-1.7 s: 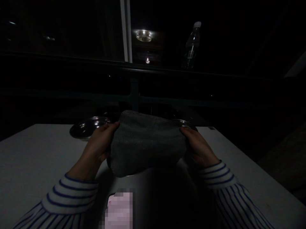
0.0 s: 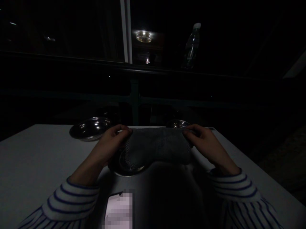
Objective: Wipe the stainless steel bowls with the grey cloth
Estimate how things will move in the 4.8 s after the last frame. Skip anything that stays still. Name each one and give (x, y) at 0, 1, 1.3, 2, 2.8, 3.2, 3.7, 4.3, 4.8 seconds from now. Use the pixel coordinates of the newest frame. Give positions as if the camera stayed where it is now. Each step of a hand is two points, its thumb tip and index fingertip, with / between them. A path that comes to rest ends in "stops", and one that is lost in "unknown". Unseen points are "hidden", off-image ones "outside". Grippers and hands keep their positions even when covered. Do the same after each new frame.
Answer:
grey cloth: (158, 147) (151, 153) (151, 154) (158, 152) (171, 157) (172, 156) (166, 153) (145, 139) (138, 143)
stainless steel bowl: (125, 163) (125, 163) (125, 163) (125, 163) (125, 163) (129, 154) (128, 147) (124, 150) (120, 146)
left hand: (135, 131)/(132, 133) (148, 138)/(149, 142) (149, 138)/(152, 142) (156, 154)/(157, 148) (148, 156)/(148, 157) (144, 173)/(138, 172) (142, 151)/(141, 155) (132, 130)/(137, 133) (129, 131)/(134, 129)
right hand: (182, 131)/(180, 131) (175, 156)/(166, 152) (169, 174)/(158, 165) (167, 147)/(167, 145) (177, 148)/(173, 147) (178, 152)/(175, 149) (172, 151)/(168, 146) (141, 144)/(139, 134) (134, 151)/(138, 137)

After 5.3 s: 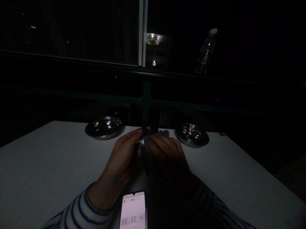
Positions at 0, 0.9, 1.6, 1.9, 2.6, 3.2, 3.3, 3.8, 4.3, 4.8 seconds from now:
grey cloth: (152, 145) (154, 142) (157, 141) (157, 141) (159, 140) (162, 140) (158, 141) (160, 139) (159, 141) (164, 141)
stainless steel bowl: (146, 146) (147, 147) (148, 148) (148, 148) (148, 149) (154, 153) (151, 154) (148, 150) (152, 155) (154, 155)
left hand: (146, 131)/(149, 131) (147, 134)/(151, 132) (152, 136)/(153, 136) (149, 132)/(152, 138) (149, 131)/(154, 138) (158, 139)/(164, 138) (156, 137)/(162, 137) (154, 134)/(159, 135) (157, 139)/(163, 137) (157, 139)/(164, 138)
right hand: (151, 160)/(147, 145) (148, 162)/(143, 149) (147, 165)/(142, 152) (149, 162)/(145, 149) (148, 167)/(144, 153) (163, 146)/(161, 133) (160, 150)/(156, 137) (151, 163)/(145, 149) (160, 152)/(156, 139) (163, 146)/(161, 134)

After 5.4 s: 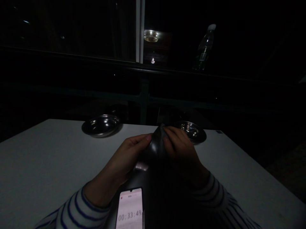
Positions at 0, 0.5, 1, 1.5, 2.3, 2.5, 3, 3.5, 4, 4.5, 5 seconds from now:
grey cloth: (163, 138) (155, 137) (155, 138) (154, 139) (154, 139) (154, 139) (150, 141) (154, 140) (155, 139) (153, 141) (155, 142)
stainless steel bowl: (152, 151) (145, 147) (146, 145) (145, 145) (145, 144) (143, 140) (143, 149) (143, 147) (144, 149) (143, 150) (143, 152)
left hand: (154, 137)/(161, 137) (147, 133)/(151, 134) (147, 135)/(151, 134) (146, 135)/(150, 133) (146, 134)/(149, 131) (138, 130)/(141, 128) (148, 133)/(153, 130) (147, 132)/(152, 133) (146, 131)/(148, 140) (144, 128)/(143, 146) (144, 128)/(145, 147)
right hand: (164, 140)/(162, 129) (147, 166)/(141, 148) (144, 164)/(140, 148) (144, 162)/(141, 146) (144, 162)/(140, 147) (145, 165)/(137, 152) (148, 160)/(144, 144) (153, 156)/(151, 139) (157, 151)/(153, 139) (154, 155)/(151, 142) (151, 160)/(148, 145)

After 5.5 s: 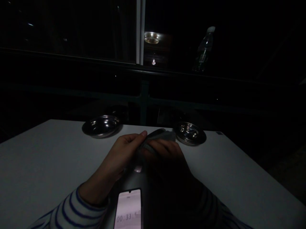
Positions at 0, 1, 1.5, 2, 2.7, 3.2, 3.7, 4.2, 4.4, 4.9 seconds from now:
stainless steel bowl: (142, 154) (143, 151) (145, 151) (146, 151) (141, 152) (142, 154) (141, 152) (143, 148) (147, 149) (146, 150)
right hand: (148, 165)/(142, 149) (152, 158)/(149, 144) (152, 157)/(149, 143) (157, 151)/(154, 141) (149, 162)/(146, 149) (149, 162)/(146, 146) (147, 164)/(144, 149) (146, 167)/(140, 152) (158, 151)/(155, 138) (162, 146)/(158, 135)

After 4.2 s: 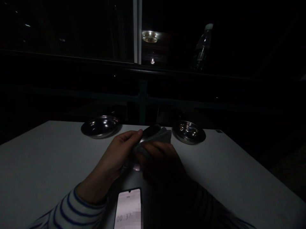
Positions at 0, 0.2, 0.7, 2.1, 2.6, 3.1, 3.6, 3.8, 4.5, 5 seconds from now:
stainless steel bowl: (142, 148) (145, 148) (144, 149) (145, 152) (143, 152) (140, 154) (139, 155) (145, 154) (140, 153) (139, 153)
left hand: (146, 133)/(146, 141) (146, 133)/(147, 140) (145, 131)/(146, 140) (148, 136)/(149, 142) (147, 133)/(146, 145) (147, 132)/(144, 148) (147, 132)/(146, 145) (151, 137)/(151, 142) (148, 135)/(146, 142) (148, 134)/(146, 145)
right hand: (145, 167)/(139, 152) (156, 150)/(153, 137) (161, 145)/(157, 134) (159, 146)/(156, 136) (152, 154)/(148, 142) (149, 160)/(144, 145) (147, 162)/(142, 146) (156, 150)/(152, 138) (147, 165)/(142, 147) (146, 165)/(139, 149)

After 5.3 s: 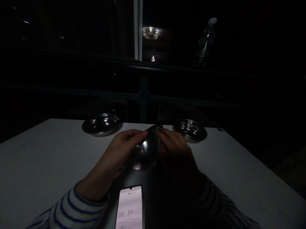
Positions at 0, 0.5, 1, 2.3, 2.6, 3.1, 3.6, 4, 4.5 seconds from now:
left hand: (149, 131)/(149, 138) (149, 134)/(149, 138) (148, 134)/(148, 137) (147, 132)/(148, 136) (149, 133)/(148, 142) (147, 129)/(145, 144) (148, 130)/(146, 143) (147, 130)/(145, 140) (145, 128)/(143, 140)
right hand: (160, 146)/(155, 133) (153, 154)/(148, 138) (149, 160)/(142, 145) (163, 142)/(158, 132) (145, 164)/(138, 153) (151, 155)/(147, 140) (150, 158)/(146, 142) (150, 158)/(145, 142) (151, 155)/(148, 139)

